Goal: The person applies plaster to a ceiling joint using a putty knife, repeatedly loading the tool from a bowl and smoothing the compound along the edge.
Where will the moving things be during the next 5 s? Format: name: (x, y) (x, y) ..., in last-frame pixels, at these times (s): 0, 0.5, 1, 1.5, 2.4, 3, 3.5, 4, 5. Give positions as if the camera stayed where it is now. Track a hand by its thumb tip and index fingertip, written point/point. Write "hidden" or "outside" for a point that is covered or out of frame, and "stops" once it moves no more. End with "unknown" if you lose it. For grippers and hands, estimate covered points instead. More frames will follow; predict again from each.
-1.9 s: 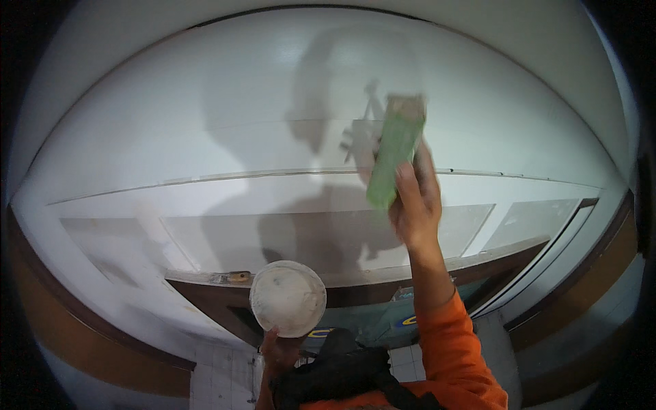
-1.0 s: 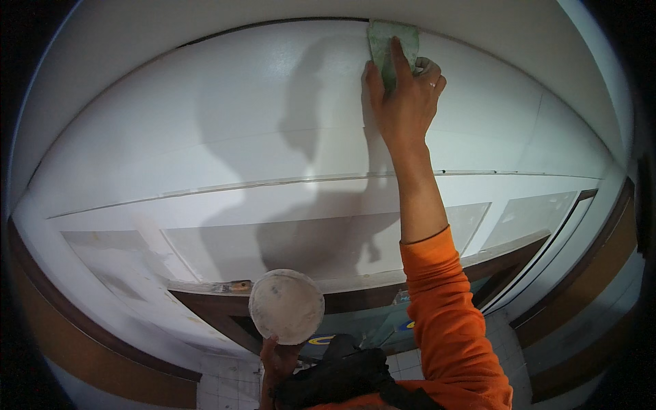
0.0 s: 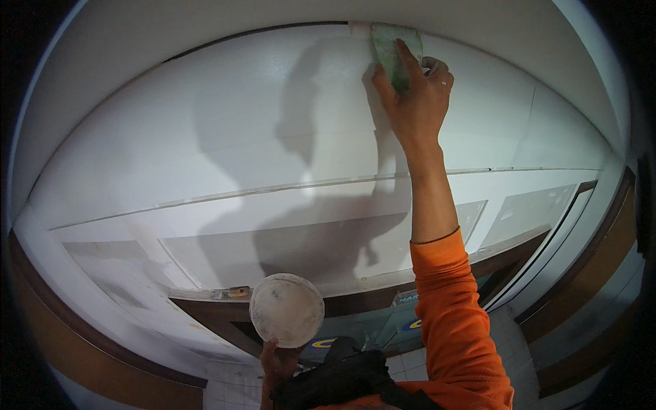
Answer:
green plastic putty knife: (397, 55) (397, 56) (365, 61) (359, 52) (412, 58) (401, 53) (398, 155) (359, 283) (326, 324)
left hand: (273, 339)/(278, 318) (272, 338)/(278, 318) (272, 341)/(279, 321) (271, 337)/(279, 321) (273, 338)/(279, 319) (275, 335)/(282, 314) (283, 334)/(293, 316) (277, 336)/(282, 322) (301, 345)/(285, 328)
right hand: (378, 72)/(402, 46) (381, 74)/(402, 49) (349, 82)/(371, 51) (343, 73)/(364, 45) (393, 76)/(416, 53) (382, 66)/(403, 44) (417, 158)/(401, 145) (377, 276)/(357, 277) (333, 328)/(326, 315)

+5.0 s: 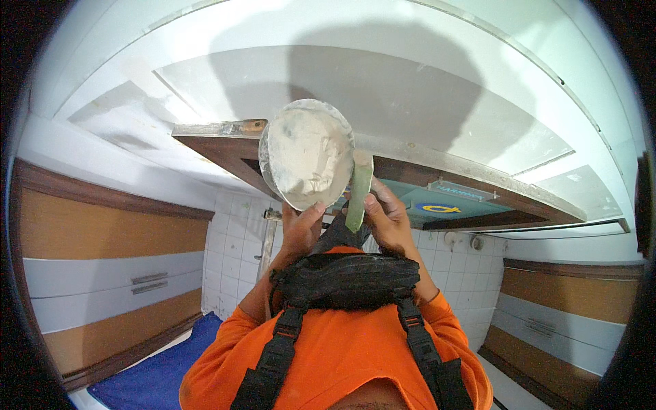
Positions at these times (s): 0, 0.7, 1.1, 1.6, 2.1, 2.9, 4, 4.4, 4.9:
green plastic putty knife: (359, 190) (384, 183) (416, 166) (411, 160) (393, 169) (351, 185) (360, 173) (373, 164) (376, 155)
round bowl of plaster: (306, 155) (302, 155) (307, 156) (319, 164) (333, 171) (321, 179) (298, 164) (301, 172) (306, 176)
left hand: (321, 207)/(306, 179) (299, 208)/(299, 176) (302, 204)/(295, 178) (304, 197)/(302, 177) (316, 194)/(316, 178) (300, 175)/(313, 183) (264, 174)/(286, 168) (270, 185)/(290, 181) (274, 190)/(294, 183)
right hand: (366, 198)/(362, 177) (394, 184)/(387, 177) (425, 183)/(427, 176) (421, 160)/(422, 149) (394, 166)/(395, 164) (352, 169)/(353, 171) (374, 164)/(371, 158) (391, 177)/(387, 169) (406, 168)/(376, 138)

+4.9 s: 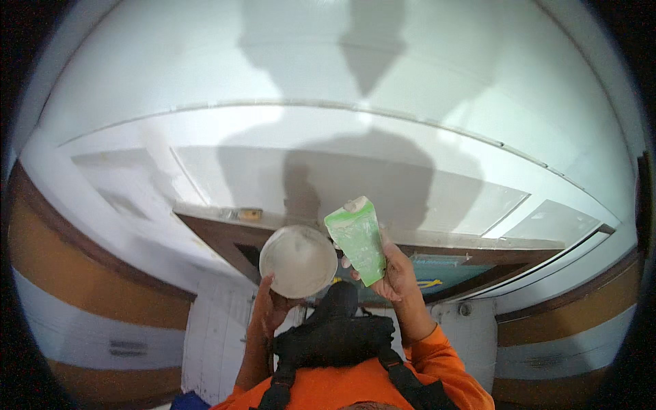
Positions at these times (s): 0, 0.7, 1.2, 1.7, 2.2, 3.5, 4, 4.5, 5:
green plastic putty knife: (359, 239) outside outside outside outside (573, 67) (566, 56) (509, 1) outside
right hand: (382, 245)/(357, 225) (425, 5)/outside outside outside outside (576, 77)/(581, 77) (554, 58)/(565, 50) (499, 21)/outside outside

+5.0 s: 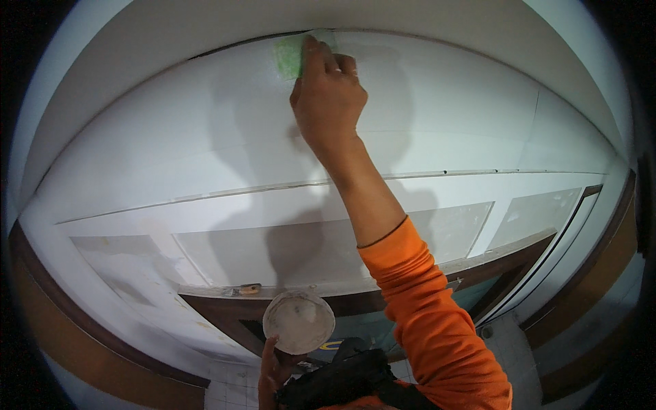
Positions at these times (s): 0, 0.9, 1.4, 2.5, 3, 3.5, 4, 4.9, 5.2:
green plastic putty knife: (297, 56) (386, 302) (378, 305) (388, 305) (381, 304) (379, 306) (346, 308) (333, 316) (333, 307)
round bowl of plaster: (298, 322) (307, 322) (319, 316) (325, 313) (321, 311) (303, 308) (290, 300) (290, 303) (290, 306)
left hand: (275, 335)/(287, 327) (289, 339)/(302, 327) (302, 331)/(312, 322) (312, 332)/(314, 323) (311, 332)/(313, 323) (298, 334)/(298, 321) (296, 327)/(291, 315) (302, 329)/(293, 317) (301, 335)/(297, 321)
right hand: (309, 77)/(308, 41) (394, 298)/(390, 297) (388, 302)/(385, 302) (406, 301)/(407, 291) (396, 308)/(399, 299) (381, 312)/(377, 306) (354, 305)/(343, 295) (337, 318)/(331, 301) (334, 317)/(331, 298)

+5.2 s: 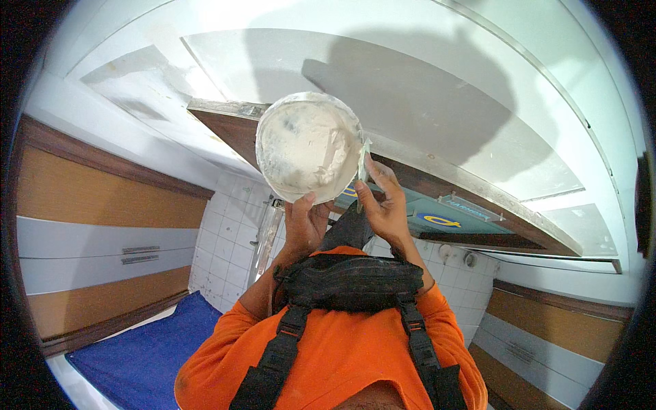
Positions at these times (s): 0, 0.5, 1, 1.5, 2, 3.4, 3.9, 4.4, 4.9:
green plastic putty knife: (363, 172) (384, 180) (412, 179) (398, 177) (374, 180) (370, 174) (381, 170) (355, 185) (350, 191)
round bowl of plaster: (310, 148) (293, 147) (310, 155) (330, 168) (338, 175) (330, 166) (332, 162) (340, 175) (342, 178)
left hand: (308, 194)/(311, 169) (288, 192)/(293, 164) (299, 195)/(297, 171) (313, 192)/(311, 176) (324, 193)/(321, 181) (319, 204)/(311, 185) (307, 193)/(311, 177) (311, 186)/(319, 176) (317, 186)/(323, 179)
right hand: (359, 186)/(366, 158) (400, 179)/(386, 164) (429, 193)/(431, 183) (400, 171)/(401, 164) (375, 172)/(375, 167) (380, 163)/(386, 156) (397, 162)/(404, 149) (363, 188)/(362, 172) (356, 189)/(355, 176)

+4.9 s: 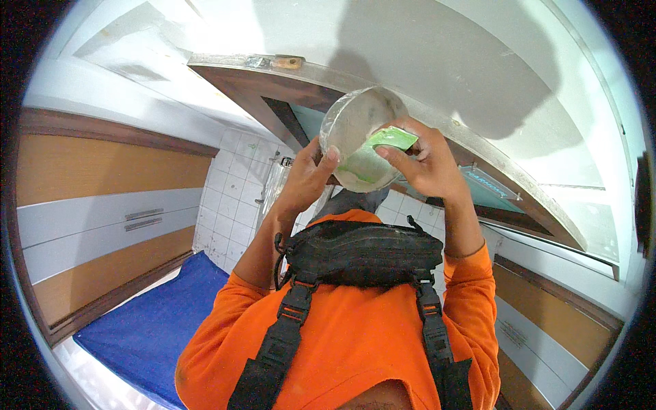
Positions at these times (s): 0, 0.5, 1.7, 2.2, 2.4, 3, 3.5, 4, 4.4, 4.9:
green plastic putty knife: (375, 154) (374, 151) (497, 119) hidden hidden hidden hidden hidden hidden hidden
round bowl of plaster: (364, 138) (359, 139) (329, 134) (324, 130) (323, 134) (320, 132) (326, 133) stops
left hand: (336, 145)/(341, 138) (349, 154)/(343, 140) (278, 140)/(308, 130) (272, 140)/(300, 128) (271, 142)/(300, 128) (271, 140)/(298, 130) (276, 139)/(303, 131) (275, 138)/(305, 132) (274, 137)/(299, 129) (280, 137)/(307, 131)
right hand: (382, 151)/(381, 137) (378, 140)/(379, 133) (486, 144)/(473, 95) unknown

